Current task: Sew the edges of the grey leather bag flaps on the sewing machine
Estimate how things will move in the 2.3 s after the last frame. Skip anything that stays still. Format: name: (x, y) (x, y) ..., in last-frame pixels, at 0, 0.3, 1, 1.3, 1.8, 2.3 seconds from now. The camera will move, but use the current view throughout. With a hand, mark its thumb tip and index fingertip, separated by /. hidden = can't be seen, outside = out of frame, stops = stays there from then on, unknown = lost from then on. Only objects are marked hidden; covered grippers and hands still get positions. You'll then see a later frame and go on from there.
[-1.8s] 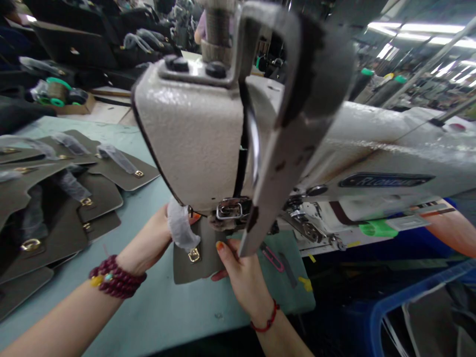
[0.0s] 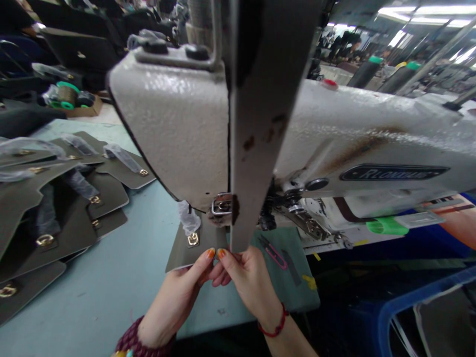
grey leather bag flap with wrapped handle: (197, 238) (194, 227) (189, 216) (188, 214) (184, 215) hidden
left hand: (215, 251)/(221, 268) (214, 240)/(221, 255) (211, 222)/(210, 235) (209, 219)/(198, 239) (214, 226)/(215, 242) unknown
right hand: (218, 247)/(214, 266) (216, 237)/(217, 252) (217, 234)/(209, 244) (212, 242)/(205, 253) (220, 247)/(211, 259) (235, 238)/(233, 255)

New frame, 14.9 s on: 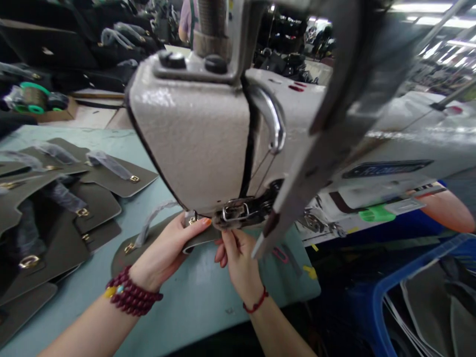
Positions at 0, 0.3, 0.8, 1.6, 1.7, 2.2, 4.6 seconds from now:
grey leather bag flap with wrapped handle: (202, 233) (201, 225) (199, 226) (199, 225) (197, 222) (190, 216) (165, 241)
left hand: (214, 219)/(216, 217) (214, 227)/(215, 228) (216, 225)/(215, 232) (213, 218)/(212, 224) (212, 218)/(211, 225) (211, 220)/(207, 235) (226, 236)/(236, 248)
right hand: (225, 225)/(217, 252) (221, 231)/(218, 251) (221, 230)/(217, 250) (217, 226)/(206, 240) (218, 227)/(206, 240) (219, 234)/(207, 247) (361, 228)/(337, 216)

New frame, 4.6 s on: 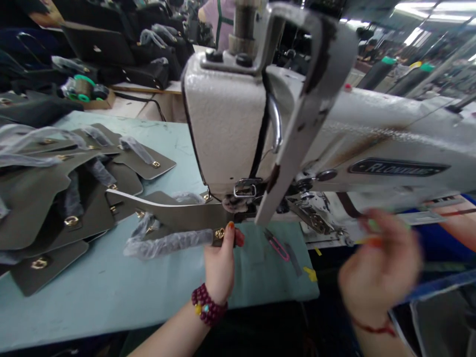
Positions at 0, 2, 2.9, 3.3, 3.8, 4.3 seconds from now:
grey leather bag flap with wrapped handle: (178, 220) (187, 229) (187, 229) (183, 229) (171, 224) (178, 223)
pink thread snips: (277, 245) (265, 241) (273, 249) (277, 253) stops
right hand: (365, 227)/(343, 216) (264, 243)/(261, 237) (258, 240)/(251, 232) (231, 228)/(226, 245) (232, 219)/(230, 241) (242, 229)/(225, 240)

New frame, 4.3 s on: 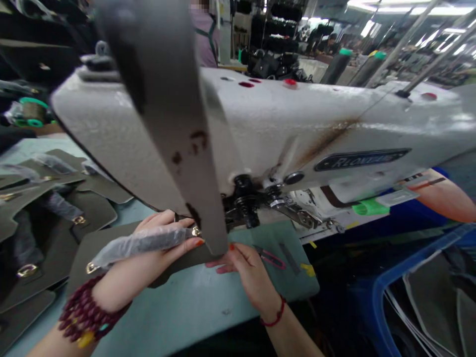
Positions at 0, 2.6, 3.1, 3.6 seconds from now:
grey leather bag flap with wrapped handle: (149, 253) (171, 239) (157, 247) (163, 247)
right hand: (227, 242)/(213, 256) (210, 223)/(210, 255) (211, 225)/(215, 254) (216, 231)/(212, 245)

